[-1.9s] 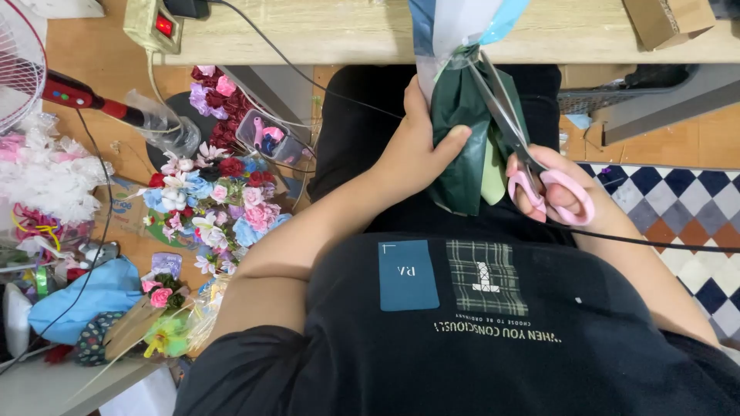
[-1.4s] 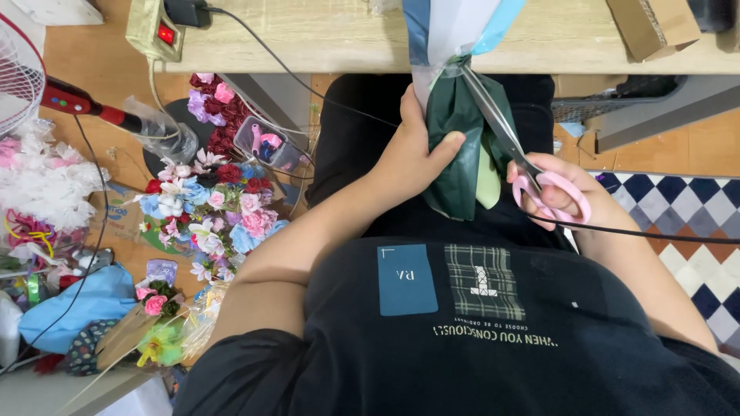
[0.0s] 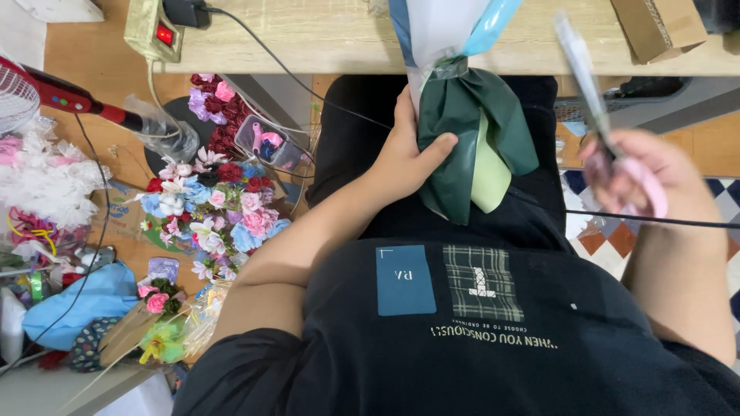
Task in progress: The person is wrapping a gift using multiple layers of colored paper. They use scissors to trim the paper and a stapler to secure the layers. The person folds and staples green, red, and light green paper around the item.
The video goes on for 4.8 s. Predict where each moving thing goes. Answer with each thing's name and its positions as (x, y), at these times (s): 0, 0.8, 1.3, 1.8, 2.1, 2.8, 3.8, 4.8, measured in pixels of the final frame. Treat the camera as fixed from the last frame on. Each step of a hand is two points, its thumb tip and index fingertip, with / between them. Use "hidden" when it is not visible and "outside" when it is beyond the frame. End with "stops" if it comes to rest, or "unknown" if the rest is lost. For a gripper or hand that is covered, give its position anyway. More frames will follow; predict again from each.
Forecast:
pink-handled scissors: (607, 144) (575, 25) (579, 10) stops
bouquet wrapped in layered colored paper: (449, 67) (469, 73) (470, 59) (474, 52) (476, 52) (472, 49) (488, 52) (495, 68)
strip of clear tape: (447, 69) (467, 77) (469, 63) (472, 55) (473, 60) (459, 46) (474, 46) (458, 50)
left hand: (450, 135)/(419, 78) (449, 141)/(447, 73) (448, 126)/(438, 53) (449, 74)/(429, 49) (469, 56)/(449, 52) (441, 49)/(445, 56) (454, 47)/(463, 56) (424, 39)/(432, 46)
right hand: (609, 178)/(583, 170) (566, 39)/(590, 24) (559, 56)/(524, 50) (485, 94)/(500, 30) (482, 100)/(497, 37) (483, 104)/(492, 41) (477, 76)/(470, 69) (499, 83)/(476, 64)

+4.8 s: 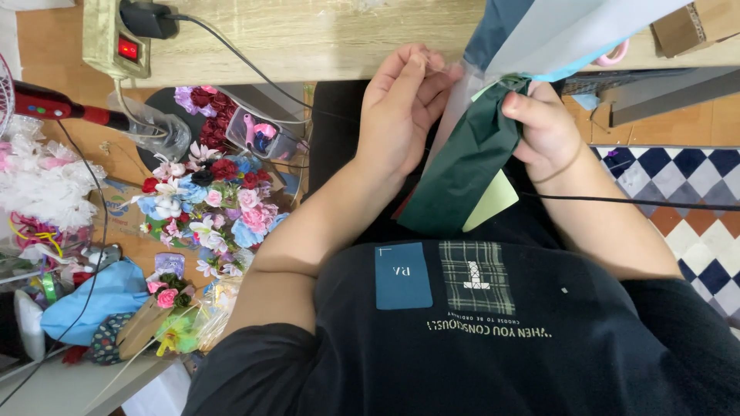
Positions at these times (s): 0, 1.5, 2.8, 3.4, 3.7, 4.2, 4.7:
bouquet wrapped in layered colored paper: (499, 81) (505, 94) (549, 117) (546, 98) (533, 98) (514, 80) (482, 67)
dark green paper sheet with mint back: hidden hidden hidden hidden hidden (431, 124) (391, 189)
strip of clear tape: (457, 69) (451, 58) (476, 69) (497, 72) (474, 67) (460, 71) (438, 96)
left hand: (418, 58)/(427, 64) (399, 32)/(408, 44) (342, 13)/(384, 21) (464, 70)/(484, 66) (486, 101)/(479, 33) (440, 71)/(447, 71) (416, 96)/(428, 97)
right hand: (504, 101)/(478, 73) (525, 113)/(475, 105) (565, 107)/(514, 114) (533, 73)/(505, 68) (549, 58)/(520, 47) (561, 32)/(539, 16) (565, 96)/(505, 45)

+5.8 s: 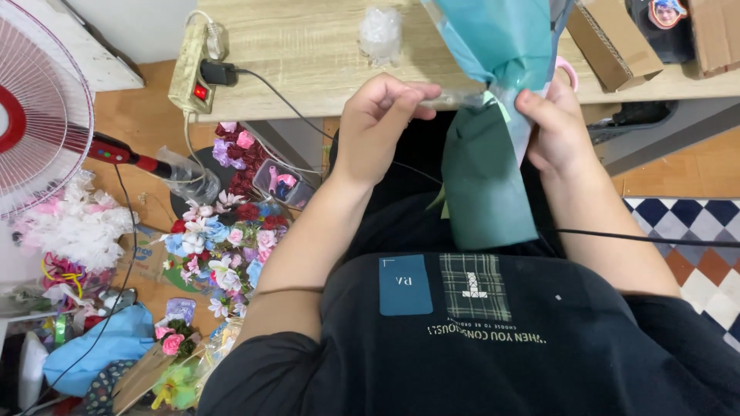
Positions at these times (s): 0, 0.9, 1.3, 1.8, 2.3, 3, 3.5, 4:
bouquet wrapped in layered colored paper: (506, 92) (548, 67) (532, 72) (524, 73) (511, 78) (512, 75) (505, 88) (510, 78)
dark green paper sheet with mint back: (486, 179) (527, 135) (505, 141) (496, 143) (486, 146) (484, 148) (477, 163) (476, 155)
strip of clear tape: (453, 101) (328, 41) hidden hidden hidden hidden hidden hidden
crumpled ball of clear tape: (379, 35) (379, 35) (379, 35) (379, 29) (379, 31) (377, 33) (380, 38) (371, 17)
left hand: (416, 91)/(418, 106) (293, 58)/(304, 58) (351, 14)/(350, 10) outside (382, 55)/(371, 38) (375, 57)/(367, 19) (408, 62)/(386, 22) (433, 67)/(418, 46)
right hand: (521, 98)/(513, 68) (562, 69)/(548, 66) (543, 74)/(536, 56) (533, 75)/(538, 43) (521, 79)/(508, 63) (520, 79)/(513, 60) (513, 90)/(506, 59) (515, 80)/(512, 39)

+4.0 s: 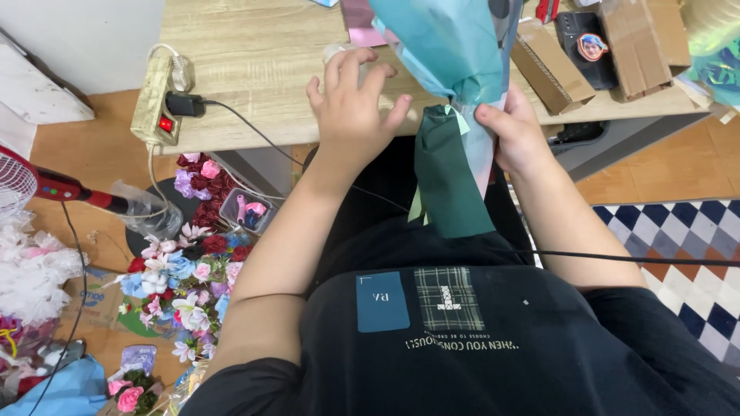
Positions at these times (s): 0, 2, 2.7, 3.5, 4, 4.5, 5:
bouquet wrapped in layered colored paper: (474, 106) (459, 62) (473, 50) (512, 53) (482, 47) (466, 60) (466, 60)
dark green paper sheet with mint back: (449, 176) (409, 74) (384, 94) (351, 104) (372, 107) (384, 115) (405, 125)
left hand: (405, 98)/(391, 79) (392, 41)/(397, 37) (356, 53)/(362, 47) (314, 65)/(318, 57) (342, 68)/(344, 57) (359, 77)/(363, 64) (395, 90)/(396, 73)
right hand: (479, 108)/(473, 72) (426, 48)/outside (448, 53)/outside (495, 64)/(508, 26) (483, 44)/outside (496, 37)/(498, 11) (425, 87)/(418, 55)

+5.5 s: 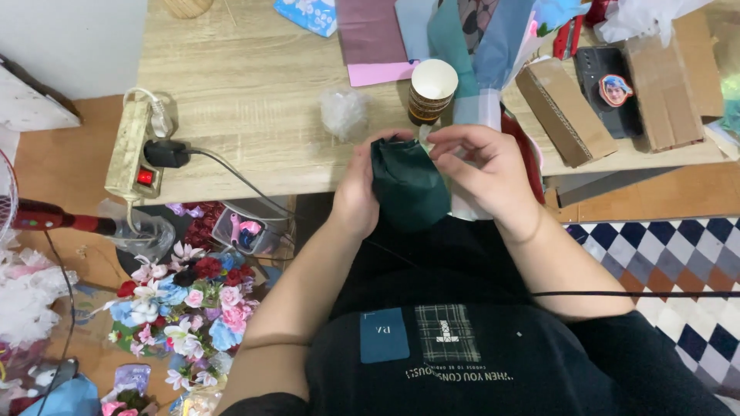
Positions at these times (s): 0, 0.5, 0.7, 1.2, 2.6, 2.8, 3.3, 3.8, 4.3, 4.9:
dark green paper sheet with mint back: (409, 185) (410, 163) (414, 169) (445, 209) (476, 273) (479, 265) (474, 226) (463, 230) (455, 232) (450, 236)
small scrap of clear tape: hidden hidden hidden (472, 131) (452, 259) (447, 254) (349, 159) hidden hidden hidden
left hand: (361, 142)/(403, 131) (380, 152)/(381, 136) (386, 167)/(377, 163) (386, 201)/(375, 193) (453, 275)/(455, 275) (442, 285)/(439, 277) (345, 153)/(341, 146) (335, 126)/(324, 111) (334, 126)/(306, 100) (365, 162)/(315, 104)
right hand: (434, 155)/(431, 132) (435, 144)/(434, 145) (455, 143)/(456, 147) (496, 144)/(502, 152) (476, 190)/(474, 203) (488, 178)/(486, 189) (496, 158)/(494, 168) (478, 167)/(479, 178) (468, 174)/(467, 180) (467, 176)/(465, 183)

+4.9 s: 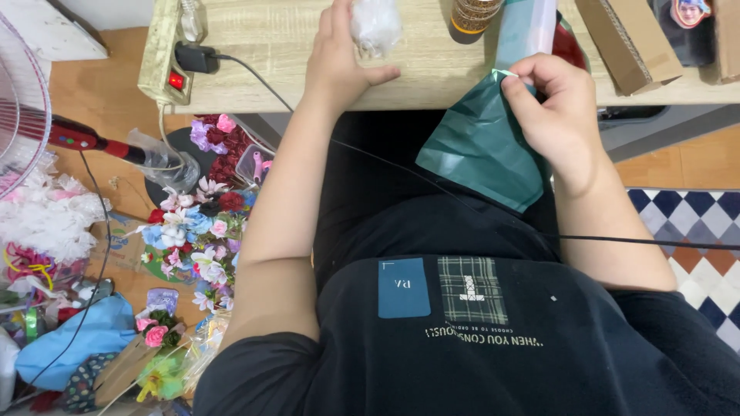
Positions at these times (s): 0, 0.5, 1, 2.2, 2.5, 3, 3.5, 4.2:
dark green paper sheet with mint back: (483, 144) (490, 150) (496, 119) (525, 87) (520, 60) (529, 87) (506, 80) outside
left hand: (399, 68)/outside (470, 108)/(479, 113) (451, 105)/(436, 67) (433, 107)/(429, 61) (432, 108)/(413, 48) (379, 104)/(415, 119) (361, 95)/(400, 97) outside
right hand: (511, 76)/(507, 84) (505, 88)/(499, 62) (552, 75)/(545, 60) (613, 66)/(664, 21) (615, 74)/outside (617, 96)/(637, 82) (630, 93)/(601, 77) outside

